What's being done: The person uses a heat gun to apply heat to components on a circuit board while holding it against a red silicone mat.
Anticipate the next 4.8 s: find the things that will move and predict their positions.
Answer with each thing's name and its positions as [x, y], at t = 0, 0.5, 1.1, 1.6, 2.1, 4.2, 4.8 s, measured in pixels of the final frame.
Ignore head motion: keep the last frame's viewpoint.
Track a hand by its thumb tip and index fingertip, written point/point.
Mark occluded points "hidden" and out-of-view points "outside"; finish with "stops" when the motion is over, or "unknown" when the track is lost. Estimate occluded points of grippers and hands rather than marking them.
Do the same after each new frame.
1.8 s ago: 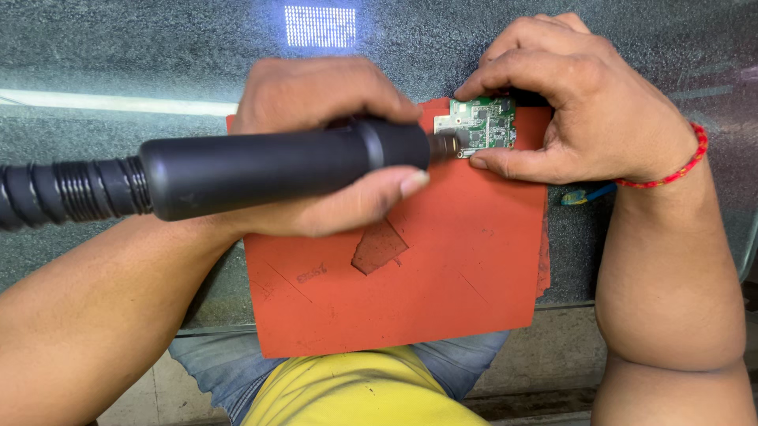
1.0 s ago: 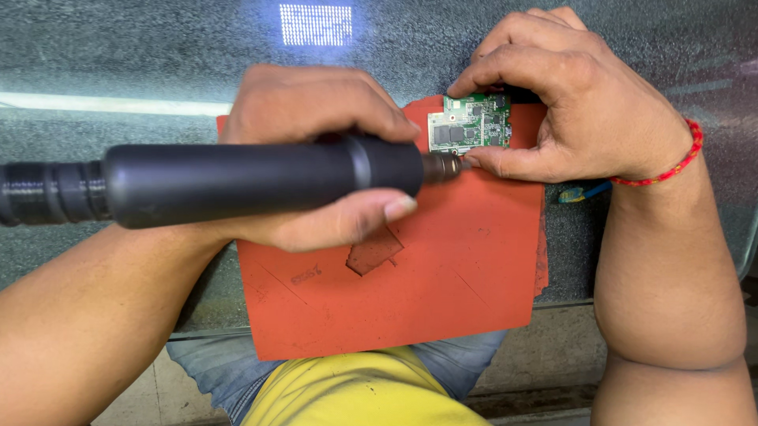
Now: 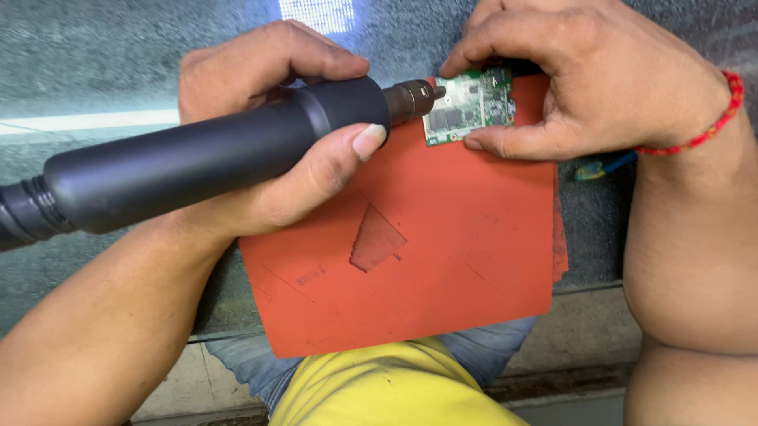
black heat gun: [243, 148] [253, 162] [238, 159] [231, 129] [245, 129] [248, 145] [235, 144]
left hand: [360, 140]/[342, 79] [382, 167]/[360, 115] [361, 162]/[349, 106] [356, 125]/[343, 76] [368, 134]/[348, 74] [370, 146]/[355, 83] [362, 140]/[348, 77]
right hand: [481, 139]/[465, 74] [483, 138]/[462, 73] [482, 140]/[462, 73] [480, 139]/[458, 48] [480, 138]/[454, 18] [483, 139]/[453, 28] [479, 141]/[463, 68]

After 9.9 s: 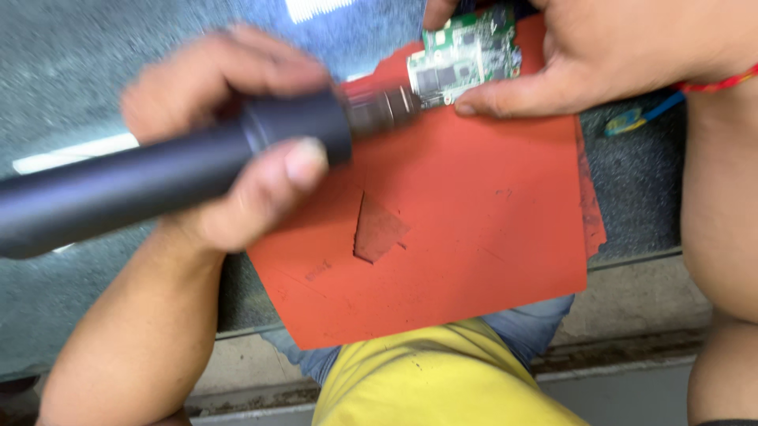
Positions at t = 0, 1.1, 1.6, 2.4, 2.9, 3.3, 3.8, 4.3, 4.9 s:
black heat gun: [178, 169] [191, 155] [220, 235] [308, 325] [299, 373] [311, 368] [317, 359] [304, 364] [318, 354]
small green circuit board: hidden [459, 64] [460, 124] [442, 212] [457, 254] [453, 255] [454, 254] [455, 251] [456, 246]
left hand: [305, 136]/[289, 74] [310, 162]/[301, 83] [310, 220]/[302, 154] [359, 313]/[345, 281] [351, 371]/[340, 330] [371, 356]/[356, 320] [376, 344]/[355, 310] [363, 356]/[341, 308] [383, 346]/[352, 305]

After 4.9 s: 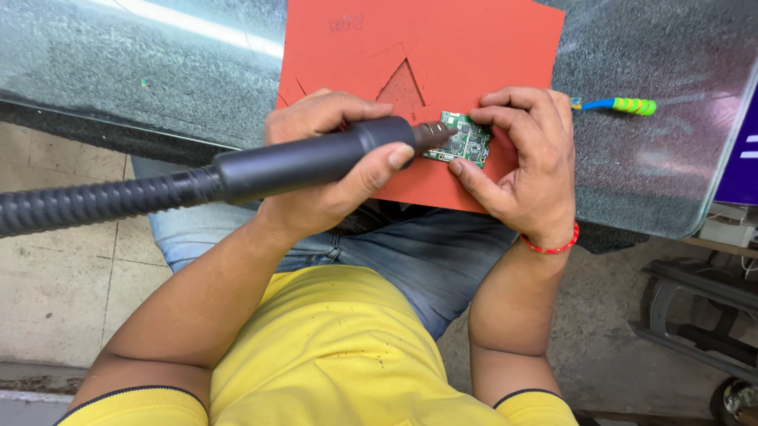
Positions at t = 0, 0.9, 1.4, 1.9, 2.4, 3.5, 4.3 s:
black heat gun: [328, 157] [334, 165] [335, 173] [336, 174] [337, 185] [330, 181] [336, 176]
left hand: [401, 158]/[381, 124] [404, 165]/[383, 126] [406, 174]/[385, 131] [405, 176]/[383, 132] [409, 185]/[390, 136] [402, 176]/[382, 134] [404, 172]/[385, 131]

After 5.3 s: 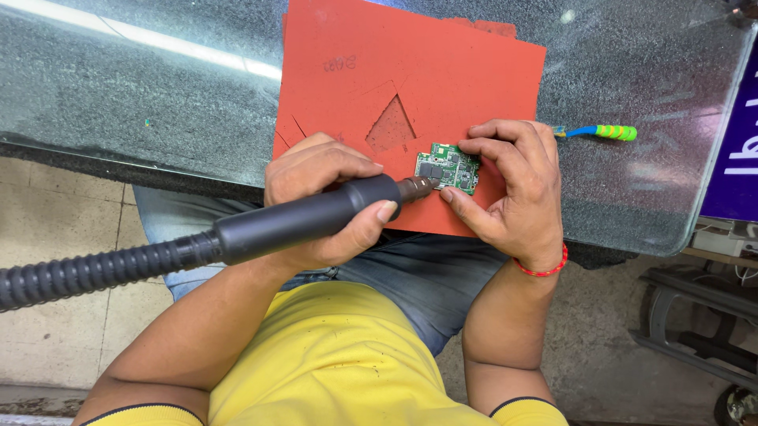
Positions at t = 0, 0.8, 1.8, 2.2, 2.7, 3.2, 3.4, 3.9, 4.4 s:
black heat gun: [322, 214] [334, 215] [321, 215] [332, 205] [336, 200] [333, 200] [314, 203] [320, 198] [336, 200]
left hand: [390, 205]/[373, 172] [400, 207]/[379, 167] [388, 202]/[371, 170] [396, 199]/[377, 160] [400, 199]/[380, 160] [397, 193]/[377, 160] [386, 192]/[370, 165] [389, 188]/[370, 159] [400, 199]/[379, 160]

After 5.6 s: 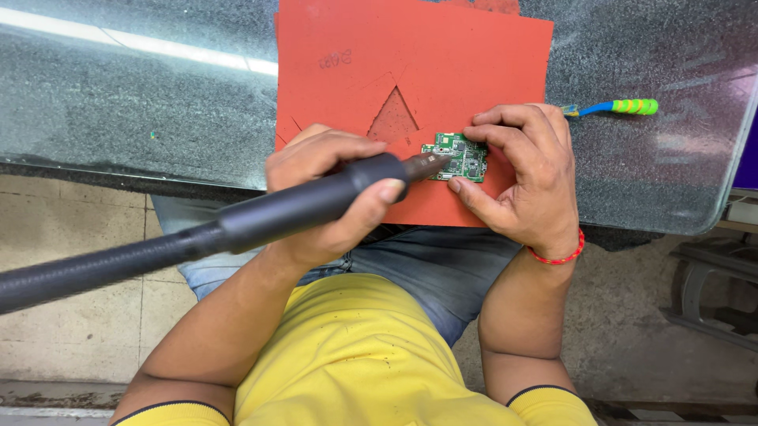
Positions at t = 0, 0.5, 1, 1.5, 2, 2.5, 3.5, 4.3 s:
black heat gun: [328, 199] [347, 205] [328, 200] [330, 224] [328, 221] [328, 215] [320, 195] [320, 197]
left hand: [392, 189]/[373, 156] [412, 199]/[388, 157] [404, 200]/[382, 158] [394, 218]/[376, 173] [394, 209]/[371, 166] [392, 205]/[369, 161] [393, 191]/[372, 149] [379, 184]/[363, 141]
right hand: [450, 184]/[474, 136] [451, 182]/[474, 134] [454, 180]/[475, 133] [453, 181]/[474, 135] [455, 181]/[476, 135] [455, 181]/[474, 137] [457, 177]/[476, 133] [480, 268]/[497, 234]

